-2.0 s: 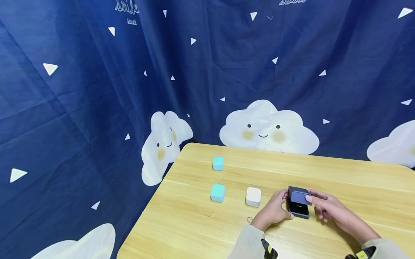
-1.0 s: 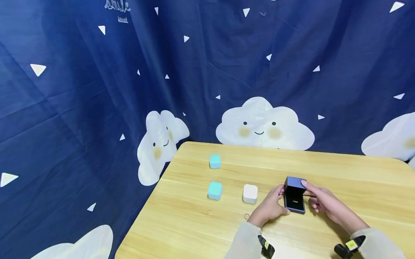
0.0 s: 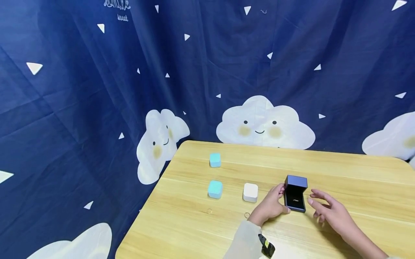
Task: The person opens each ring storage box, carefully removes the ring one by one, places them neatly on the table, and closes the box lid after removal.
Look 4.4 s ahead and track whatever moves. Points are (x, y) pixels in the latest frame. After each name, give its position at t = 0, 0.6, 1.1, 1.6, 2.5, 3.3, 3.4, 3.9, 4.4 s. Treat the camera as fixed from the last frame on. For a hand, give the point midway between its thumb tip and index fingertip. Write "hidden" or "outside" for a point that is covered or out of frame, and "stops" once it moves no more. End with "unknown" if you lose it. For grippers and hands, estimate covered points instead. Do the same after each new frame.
thin metal ring: (296, 200) (296, 200) (296, 200) (295, 199) (296, 200) (298, 219) (297, 221) (297, 225) (298, 226)
right hand: (311, 196) (299, 200) (297, 201) (297, 200) (298, 200) (299, 220) (298, 222) (298, 225) (299, 227)

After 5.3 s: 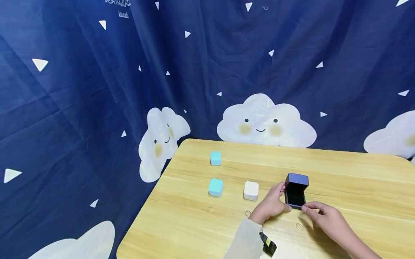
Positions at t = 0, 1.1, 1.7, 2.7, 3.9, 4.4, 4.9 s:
right hand: (302, 208) (309, 174) (305, 177) (305, 180) (303, 186) (303, 188) (301, 194)

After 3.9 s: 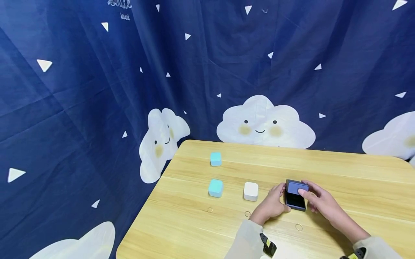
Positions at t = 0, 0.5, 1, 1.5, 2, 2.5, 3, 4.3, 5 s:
left hand: (289, 197) (289, 198) (289, 197) (289, 198) (290, 199) (288, 196) (285, 184) (264, 155) (240, 148)
right hand: (302, 186) (302, 189) (301, 194) (300, 197) (301, 197) (302, 196) (306, 190) (291, 163) (265, 154)

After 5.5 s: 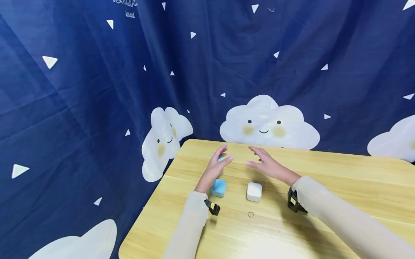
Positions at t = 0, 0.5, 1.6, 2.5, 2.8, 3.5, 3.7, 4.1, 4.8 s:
turquoise ring box: (220, 159) (220, 159) (220, 159) (218, 158) (218, 158) (218, 164) (218, 165) (221, 167) (223, 169)
left hand: (228, 151) (214, 154) (208, 152) (214, 157) (216, 158) (217, 164) (217, 166) (219, 168) (222, 169)
right hand: (247, 154) (235, 155) (221, 154) (218, 156) (219, 156) (220, 165) (221, 166) (223, 168) (226, 170)

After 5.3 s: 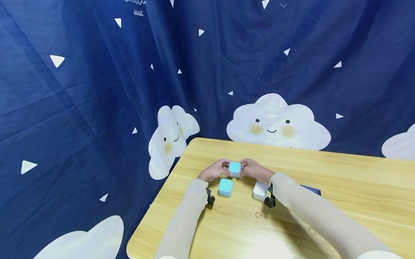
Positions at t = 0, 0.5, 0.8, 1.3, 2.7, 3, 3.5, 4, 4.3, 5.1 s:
turquoise ring box: (235, 169) (240, 171) (244, 171) (250, 172) (269, 174) (273, 175) (282, 176) (291, 177) (298, 178) (315, 182)
left hand: (232, 170) (237, 171) (241, 171) (247, 172) (266, 176) (270, 175) (278, 177) (288, 178) (293, 180) (310, 182)
right hand: (238, 170) (243, 172) (247, 172) (254, 174) (274, 177) (277, 177) (286, 178) (295, 179) (303, 180) (319, 185)

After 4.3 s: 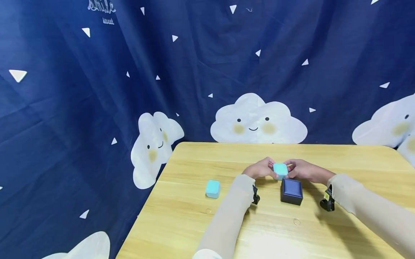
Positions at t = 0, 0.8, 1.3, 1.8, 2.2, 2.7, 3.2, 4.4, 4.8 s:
turquoise ring box: (280, 170) (296, 173) (303, 175) (314, 178) (323, 181) (333, 187) (341, 195) (343, 201) (342, 201)
left hand: (276, 173) (291, 173) (298, 175) (310, 179) (319, 182) (327, 187) (337, 194) (339, 202) (340, 202)
right hand: (285, 172) (300, 176) (308, 177) (319, 181) (329, 183) (338, 188) (348, 197) stops

